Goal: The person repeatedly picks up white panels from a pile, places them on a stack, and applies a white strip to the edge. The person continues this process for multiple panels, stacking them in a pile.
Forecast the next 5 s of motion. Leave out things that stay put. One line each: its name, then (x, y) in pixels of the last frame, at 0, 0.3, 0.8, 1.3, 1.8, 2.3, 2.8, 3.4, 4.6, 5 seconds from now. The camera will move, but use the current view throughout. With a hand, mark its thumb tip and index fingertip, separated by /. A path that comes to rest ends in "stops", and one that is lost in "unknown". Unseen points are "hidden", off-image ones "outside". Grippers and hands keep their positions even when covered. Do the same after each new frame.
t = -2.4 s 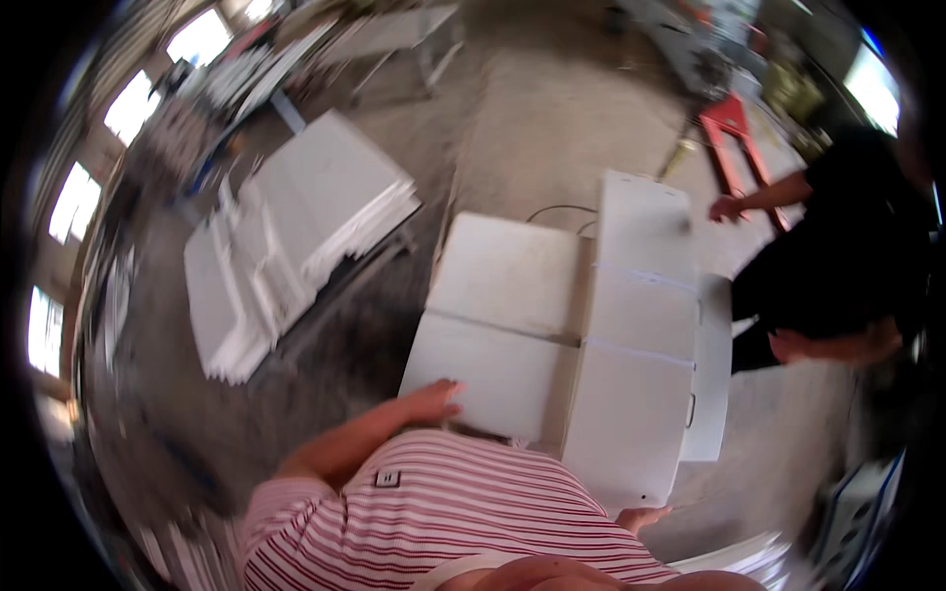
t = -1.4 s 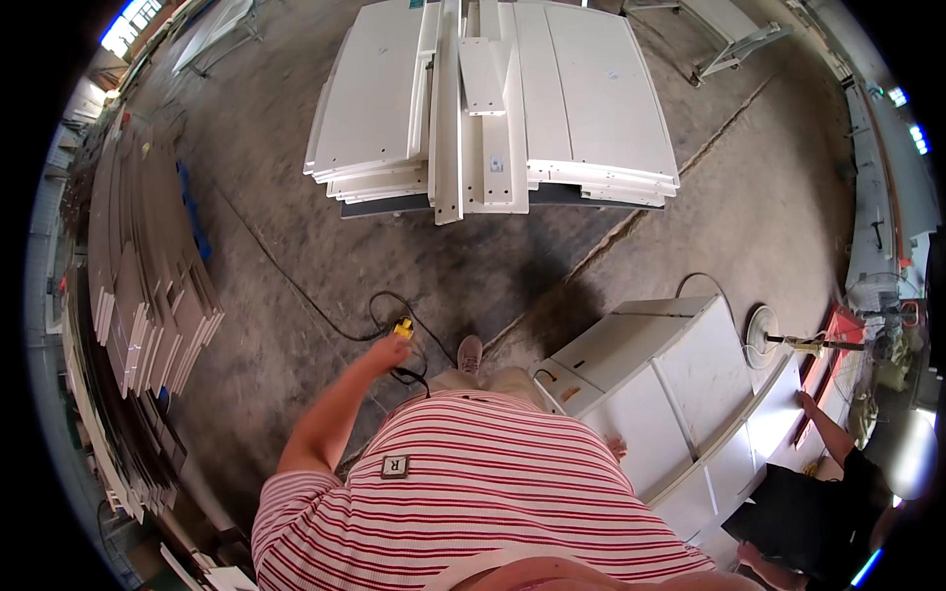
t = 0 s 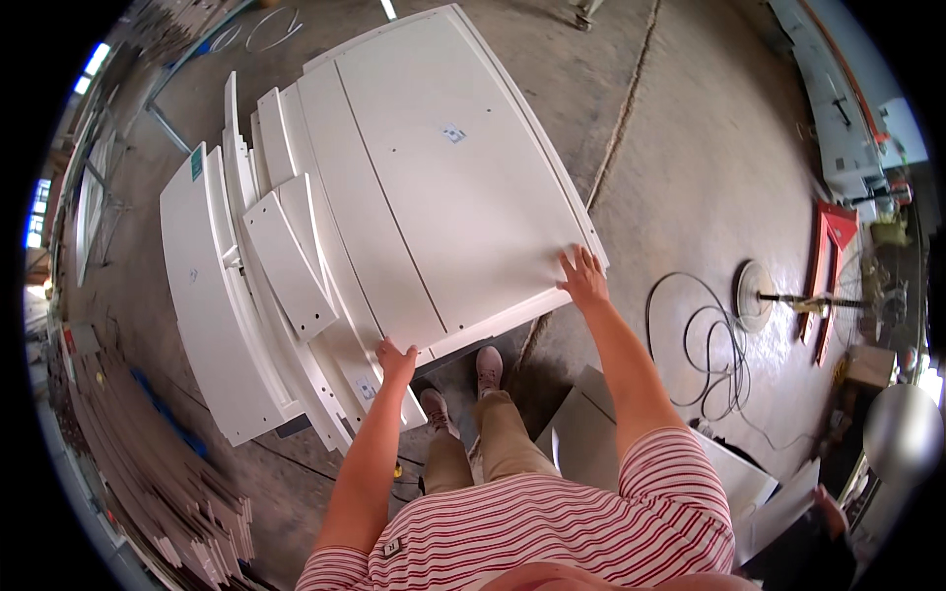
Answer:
white panel with a groove: (451, 177) (441, 173) (448, 173) (486, 236) (567, 399) (590, 479) (599, 517) (656, 532) (703, 496) (703, 496)
wide white panel with a label: hidden hidden hidden hidden hidden (464, 221) (464, 221) (464, 221) (464, 221) (437, 226)
left hand: (413, 348)/(385, 337) (419, 348)/(393, 334) (448, 350)/(440, 347) (443, 383)/(453, 386) (463, 474)/(476, 483) (423, 372)/(447, 377) (490, 429)/(503, 431) (636, 536)/(632, 520) (422, 364)/(401, 341) (426, 379)/(410, 348)
right hand: (560, 287)/(561, 252) (579, 263)/(587, 230) (591, 253)/(617, 233) (563, 362)/(563, 356) (636, 474)/(631, 468) (647, 570)/(631, 560) (600, 589)/(588, 581) outside (532, 394)/(536, 395) (504, 295)/(504, 308)

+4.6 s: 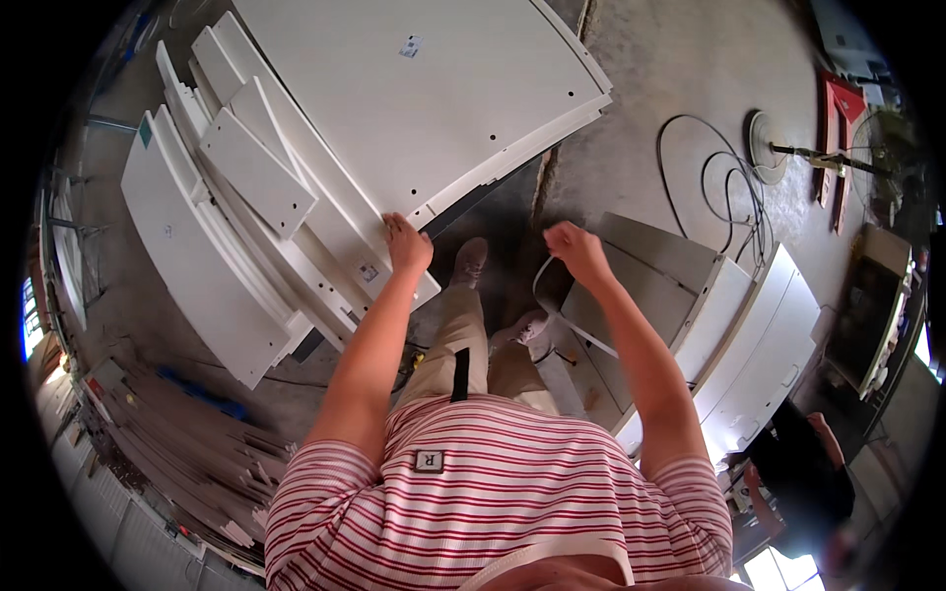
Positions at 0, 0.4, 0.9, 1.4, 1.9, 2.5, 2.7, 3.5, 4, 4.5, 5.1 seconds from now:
wide white panel with a label: (414, 74) (399, 68) (405, 56) (468, 101) (648, 231) (662, 314) (656, 315) (662, 345) (676, 411) (680, 382) (691, 411)
left hand: (420, 234)/(392, 214) (427, 249)/(402, 217) (477, 266)/(464, 224) (412, 239)/(391, 245) (434, 261)/(452, 266) (442, 224)/(459, 222) (460, 230)/(478, 233) (534, 214)/(546, 220) (696, 317)/(685, 314) (606, 404)/(599, 394) (549, 395)/(544, 388)
right hand: (550, 237)/(554, 239) (497, 139)/(501, 154) (554, 142)/(554, 148) (586, 254)/(584, 249) (714, 320)/(708, 333) (722, 427)/(711, 426) (716, 432)/(703, 432) (660, 469)/(647, 463) (604, 506)/(596, 506) (612, 496)/(607, 506) (617, 456)/(645, 462)

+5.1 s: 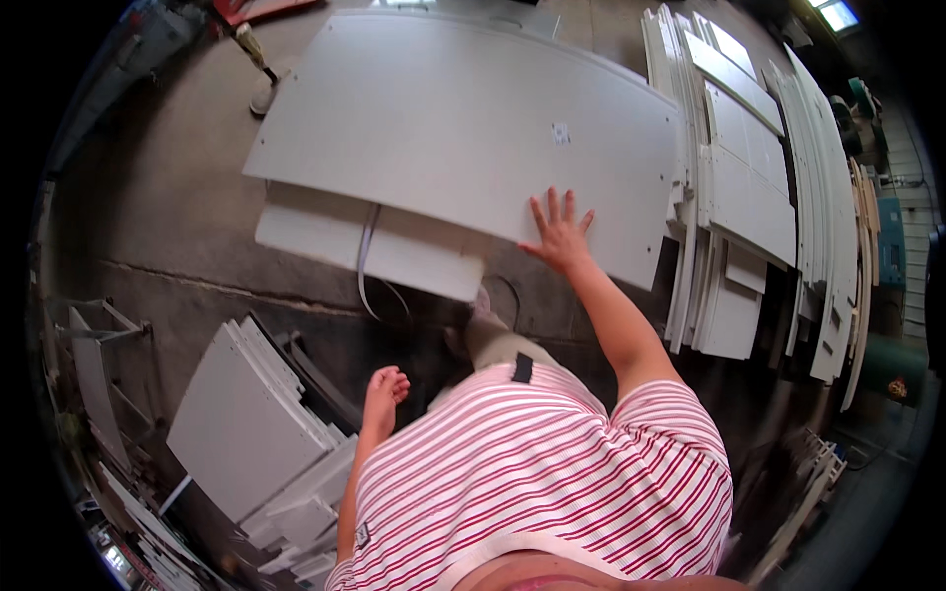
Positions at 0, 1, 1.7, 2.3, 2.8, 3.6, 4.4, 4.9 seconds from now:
wide white panel with a label: (473, 133) (468, 122) (454, 118) (469, 123) stops
white plastic strap: (364, 259) (352, 210) (375, 265) (266, 147) (395, 73) (411, 57) (446, 63) (429, 85)
left hand: (391, 369)/(397, 367) (368, 196)/(359, 202) (339, 289)/(345, 286) (311, 222)/(314, 199) (301, 204)/(263, 172) (329, 173)/(309, 153) (340, 171)/(316, 151) (391, 236)/(368, 224)
right hand: (520, 242)/(535, 194) (534, 237)/(518, 190) (525, 202)/(511, 173) (395, 170)/(360, 164) outside outside (483, 3)/outside (538, 120)/(541, 101)

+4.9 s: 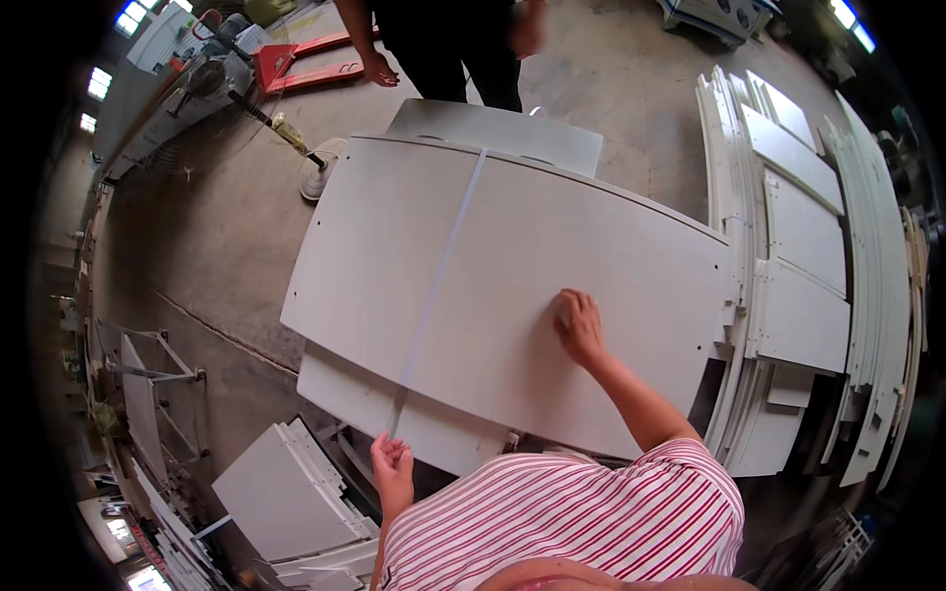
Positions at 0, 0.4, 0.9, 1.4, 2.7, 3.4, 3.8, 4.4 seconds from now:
wide white panel with a label: (503, 288) (508, 272) (510, 248) (494, 237) (482, 266) (446, 255) (436, 271) (436, 271)
white plastic strap: (440, 281) (345, 232) stops
white plastic strap: hidden hidden hidden hidden (394, 431) (367, 456) (344, 490) (357, 514)
left hand: (406, 453)/(387, 434) (427, 502)/(413, 485) (427, 510)/(416, 498) (443, 503)/(435, 491) (387, 462)/(415, 442) (343, 485)/(341, 478) (303, 490)/(284, 476) (331, 504)/(319, 489)
right hand: (561, 316)/(565, 293) (668, 360)/(697, 356) (697, 357)/(688, 357) (690, 355)/(676, 353) (665, 345)/(653, 347) (595, 335)/(605, 342) (452, 392)/(437, 380) (452, 407)/(430, 395)

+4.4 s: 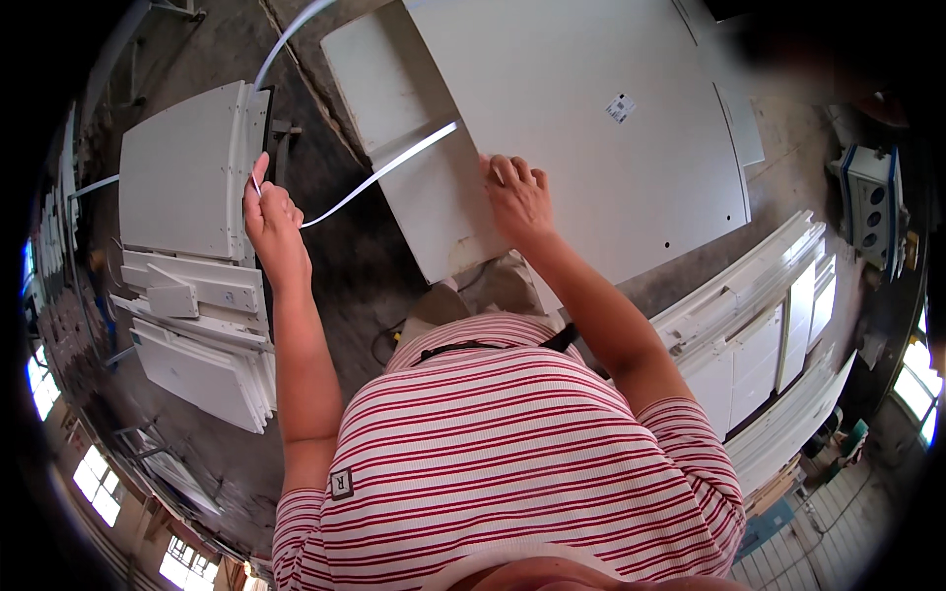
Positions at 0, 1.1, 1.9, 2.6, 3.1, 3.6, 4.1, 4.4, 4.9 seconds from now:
white plastic strap: (288, 222) (394, 139) (638, 55) (604, 49) (606, 51) (596, 72) stops
left hand: (273, 185)/(270, 156) (344, 202)/(342, 170) (481, 91)/(471, 65) (464, 76)/(457, 51) (486, 76)/(479, 51) (470, 102)/(453, 72) (389, 216)/(377, 180) (340, 258)/(331, 236) (330, 304)/(323, 291)
right hand: (495, 187)/(488, 156) (483, 185)/(493, 132) (772, 58)/(769, 60) (716, 54)/(712, 54) (722, 59)/(719, 59) (823, 134)/(844, 148) (505, 240)/(508, 227) (450, 269)/(457, 257) (440, 261)/(441, 239)

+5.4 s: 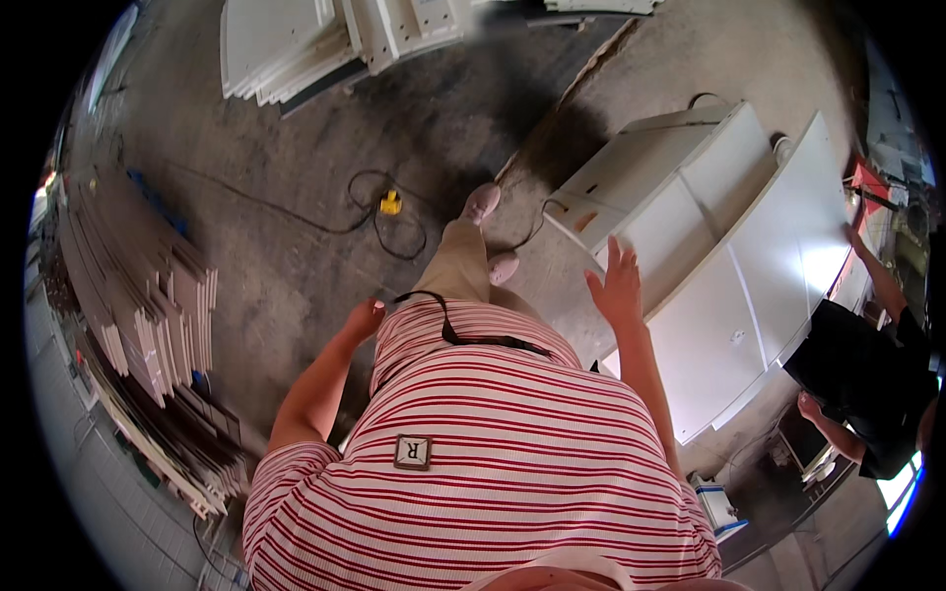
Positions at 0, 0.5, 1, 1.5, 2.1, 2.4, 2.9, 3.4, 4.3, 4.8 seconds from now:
left hand: (383, 309)/(382, 309) (382, 309)/(382, 304) (381, 230)/(380, 228) (429, 74)/(431, 77) (465, 51)/(467, 58) (482, 11)/(477, 12) (491, 2)/(463, 6) (516, 5)/(498, 12) (548, 8)/(549, 18) (571, 24)/(575, 39)
right hand: (590, 273)/(614, 239) (579, 272)/(608, 229) (567, 241)/(605, 206) (577, 232)/(609, 218) (601, 235)/(616, 227) (615, 187)/(622, 179) (608, 140)/(610, 138) (620, 146)/(622, 146) (638, 128)/(634, 130) (657, 14)/(657, 20)

